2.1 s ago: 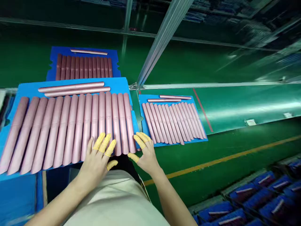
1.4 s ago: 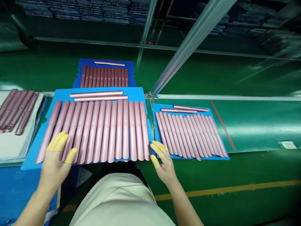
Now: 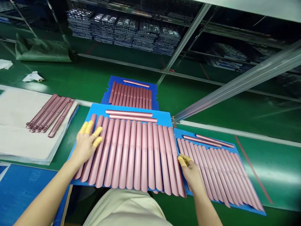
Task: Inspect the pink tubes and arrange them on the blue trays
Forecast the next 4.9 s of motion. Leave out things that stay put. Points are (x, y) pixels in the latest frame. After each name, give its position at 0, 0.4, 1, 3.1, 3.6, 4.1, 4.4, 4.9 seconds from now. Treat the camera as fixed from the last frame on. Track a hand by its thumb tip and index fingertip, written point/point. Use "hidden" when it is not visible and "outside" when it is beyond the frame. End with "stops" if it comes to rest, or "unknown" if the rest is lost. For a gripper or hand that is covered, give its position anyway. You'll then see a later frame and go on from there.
blue tray of pink tubes: (129, 149) (129, 148) (129, 151) (126, 162) (122, 155) (129, 158) (132, 158) (128, 156)
pair of pink tubes: (131, 116) (131, 116) (131, 116) (131, 116) (131, 116) (131, 116) (131, 116) (139, 121)
left hand: (99, 137)/(101, 128) (111, 151)/(114, 148) (87, 128)/(85, 125) unknown
right hand: (178, 156)/(179, 154) (179, 157)/(179, 155) (180, 155)/(180, 153) (189, 165)/(194, 164) (191, 169)/(194, 165) (184, 161)/(185, 160) (181, 158)/(184, 155) (192, 164)/(194, 157)

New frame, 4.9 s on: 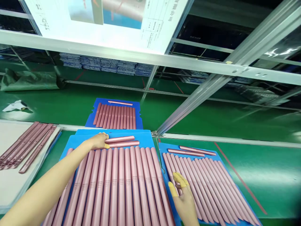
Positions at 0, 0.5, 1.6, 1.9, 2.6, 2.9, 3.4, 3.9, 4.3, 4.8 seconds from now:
pair of pink tubes: (119, 142) (123, 142) (123, 166) outside (127, 202) (112, 210) (108, 203) (118, 174) (111, 141) (113, 143)
left hand: (109, 146)/(107, 142) (108, 146)/(111, 140) (121, 176)/(121, 165) unknown
right hand: (170, 182)/(173, 174) (148, 163)/(146, 155) (114, 179)/(105, 160) (101, 214)/(85, 219) (111, 194)/(105, 180) (135, 146)/(131, 139) (137, 141)/(135, 134) (141, 139)/(140, 132) (141, 133)/(144, 129) (141, 137)/(140, 138)

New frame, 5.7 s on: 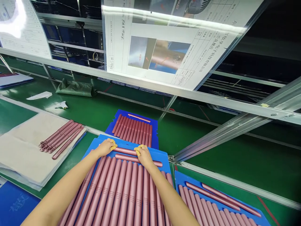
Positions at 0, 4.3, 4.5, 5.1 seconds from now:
pair of pink tubes: (133, 156) (222, 201) stops
left hand: (116, 147)/(118, 147) outside outside outside
right hand: (137, 150)/(133, 149) outside outside outside

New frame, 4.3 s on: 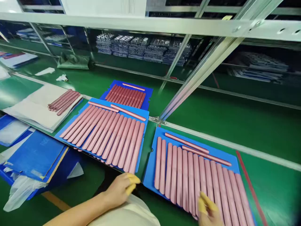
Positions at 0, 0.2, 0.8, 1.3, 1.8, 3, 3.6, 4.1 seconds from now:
blue tray of pink tubes: (106, 133) (106, 133) (106, 133) (109, 134) (102, 130) (102, 126) stops
left hand: (135, 185)/(141, 183) (101, 169)/(103, 167) (67, 152)/(68, 151) (68, 139)/(59, 128) (72, 143)/(64, 129) (91, 151)/(89, 134) (109, 162)/(115, 146) (117, 164)/(124, 147)
right hand: (189, 195)/(190, 189) (150, 178)/(154, 170) (131, 167)/(144, 158) (131, 167)/(146, 160) (130, 167)/(145, 160) (125, 166)/(139, 155) (123, 166)/(137, 151) (123, 165)/(136, 147)

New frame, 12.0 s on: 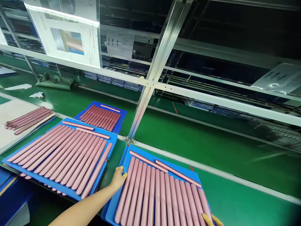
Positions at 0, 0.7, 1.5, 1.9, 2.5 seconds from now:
blue tray of pink tubes: (158, 196) (153, 189) stops
pink tube: (52, 151) (52, 151) (52, 151) (56, 145) (54, 151)
left hand: (125, 173)/(125, 170) (81, 188)/(90, 180) (24, 170)/(31, 163) (52, 155)/(59, 146) (52, 153)/(57, 142)

